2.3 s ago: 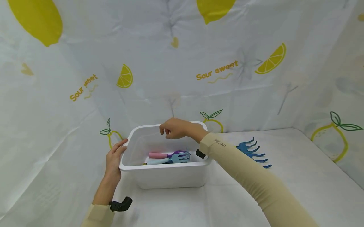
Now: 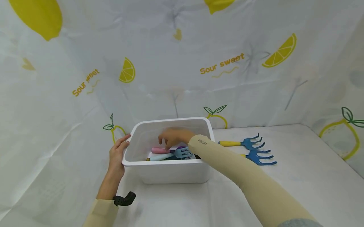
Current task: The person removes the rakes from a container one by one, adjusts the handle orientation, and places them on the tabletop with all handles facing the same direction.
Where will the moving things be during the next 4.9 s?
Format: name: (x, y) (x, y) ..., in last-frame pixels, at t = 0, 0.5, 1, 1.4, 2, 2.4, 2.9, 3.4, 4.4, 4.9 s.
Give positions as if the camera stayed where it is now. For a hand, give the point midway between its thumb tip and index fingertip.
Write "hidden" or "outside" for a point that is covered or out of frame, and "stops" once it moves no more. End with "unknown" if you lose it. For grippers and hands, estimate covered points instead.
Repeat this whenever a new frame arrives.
light blue hand rake: (172, 154) (172, 154) (173, 156) (174, 157) (173, 153) (170, 151) (169, 150) (168, 148) (168, 141) (166, 136)
right hand: (167, 148) (167, 158) (168, 158) (171, 160) (170, 156) (167, 154) (165, 152) (164, 149) (163, 140) (161, 137)

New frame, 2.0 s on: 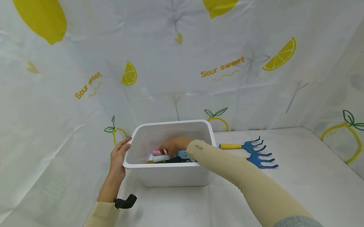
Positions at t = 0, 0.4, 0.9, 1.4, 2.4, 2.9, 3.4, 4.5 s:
light blue hand rake: (173, 156) (171, 154) (170, 153) (169, 150) (168, 143) (167, 139) (167, 135) (180, 124)
right hand: (170, 158) (168, 156) (166, 155) (165, 152) (163, 142) (162, 139) (162, 136) (174, 124)

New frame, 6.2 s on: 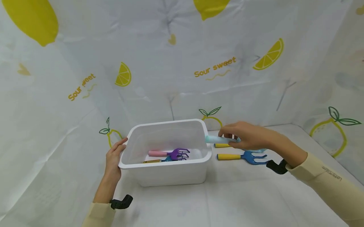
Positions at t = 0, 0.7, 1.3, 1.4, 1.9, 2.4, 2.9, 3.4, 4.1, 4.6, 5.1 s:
light blue hand rake: (235, 141) (253, 163) (249, 175) (249, 175) (247, 173) stops
right hand: (229, 144) (244, 166) (242, 178) (241, 178) (240, 174) (237, 146) (217, 139) (207, 135) (197, 134) (186, 133) (174, 131)

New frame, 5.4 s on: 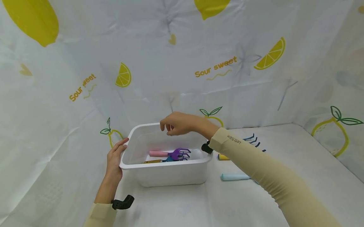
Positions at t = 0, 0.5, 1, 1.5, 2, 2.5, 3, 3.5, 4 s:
right hand: (169, 134) (165, 138) (161, 142) (162, 144) (161, 147) (163, 147) (164, 152) (166, 157) (167, 157)

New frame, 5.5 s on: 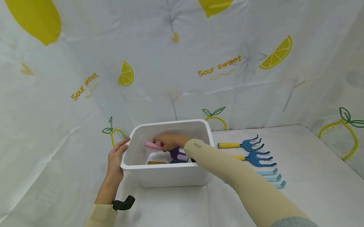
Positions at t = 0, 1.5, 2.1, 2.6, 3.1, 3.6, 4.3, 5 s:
purple rake with pink handle: (168, 150) (164, 143) (164, 143) (167, 137) (169, 130) (170, 125) (186, 120) (210, 119)
right hand: (162, 148) (157, 139) (157, 140) (159, 133) (161, 126) (161, 121) (177, 114) (199, 118)

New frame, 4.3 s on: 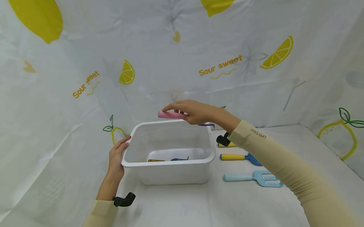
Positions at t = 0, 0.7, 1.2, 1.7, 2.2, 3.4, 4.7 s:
purple rake with pink handle: (187, 119) (211, 118) (233, 124) (254, 129) (268, 131) (296, 139) (292, 144)
right hand: (178, 113) (199, 117) (223, 120) (243, 126) (259, 126) (287, 139) (285, 145)

